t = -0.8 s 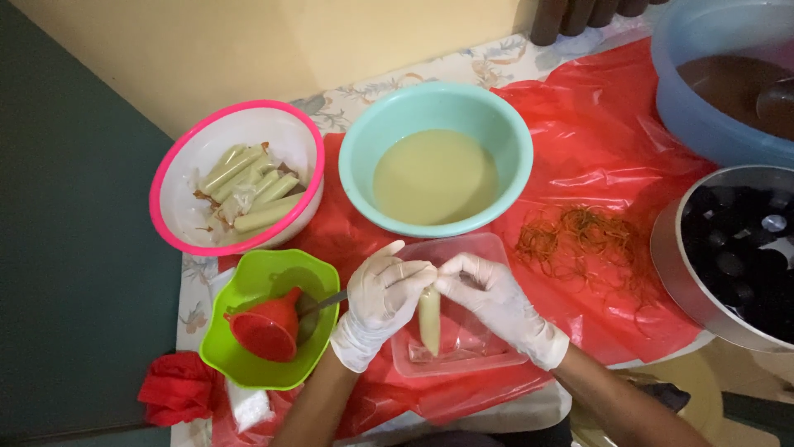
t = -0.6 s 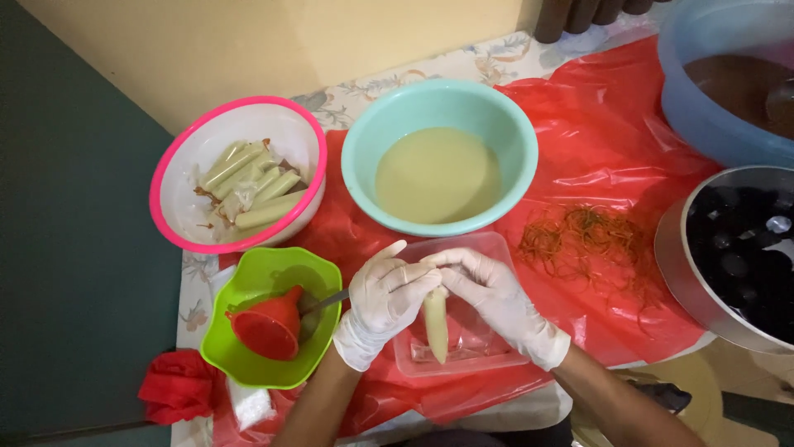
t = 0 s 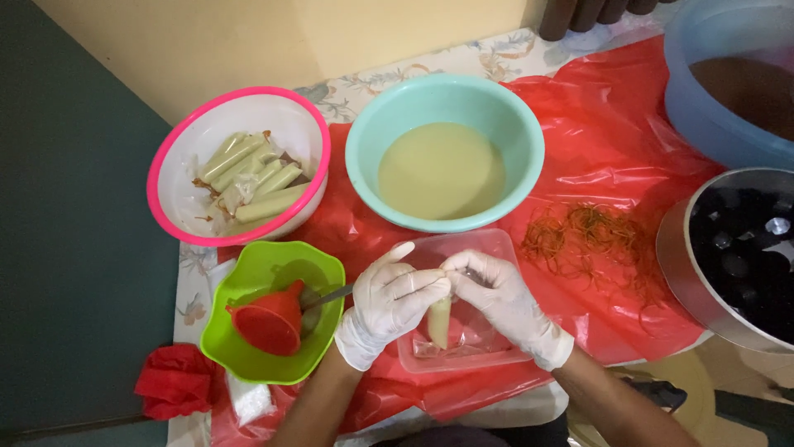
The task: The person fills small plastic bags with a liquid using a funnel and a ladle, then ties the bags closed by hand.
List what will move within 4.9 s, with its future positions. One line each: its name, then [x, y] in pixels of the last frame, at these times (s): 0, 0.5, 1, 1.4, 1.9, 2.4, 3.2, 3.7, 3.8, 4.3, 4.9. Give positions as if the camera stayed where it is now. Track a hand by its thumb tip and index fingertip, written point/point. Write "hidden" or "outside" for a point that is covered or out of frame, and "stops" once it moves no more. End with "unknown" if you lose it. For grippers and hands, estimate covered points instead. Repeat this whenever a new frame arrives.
small plastic bag of pale green liquid: [438, 313] [437, 299] [444, 283] stops
left hand: [440, 286]/[447, 283] [444, 276]/[447, 272] [450, 260]/[446, 252] [444, 257]/[439, 253] [448, 257]/[449, 251] [445, 256]/[448, 257] [454, 261]/[456, 253] [450, 260]/[452, 252] [445, 259]/[448, 250] [442, 254]/[445, 249] [442, 252]/[444, 248]
right hand: [444, 274]/[437, 275] [454, 259]/[453, 257] [458, 259]/[453, 259] [457, 260]/[454, 256] [456, 260]/[455, 257] [461, 262]/[453, 233] [446, 258]/[442, 258] [451, 253]/[445, 255] [456, 249]/[450, 254] [447, 258]/[442, 248] [451, 246]/[440, 248]

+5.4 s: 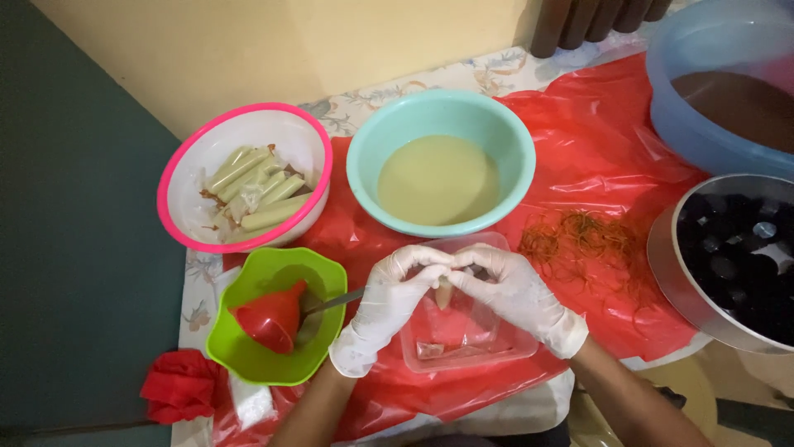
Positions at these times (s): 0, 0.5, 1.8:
left hand: [447, 269]/[451, 258] [427, 258]/[437, 241] [455, 274]/[456, 261]
right hand: [449, 277]/[440, 266] [453, 268]/[447, 263] [462, 265]/[457, 260]

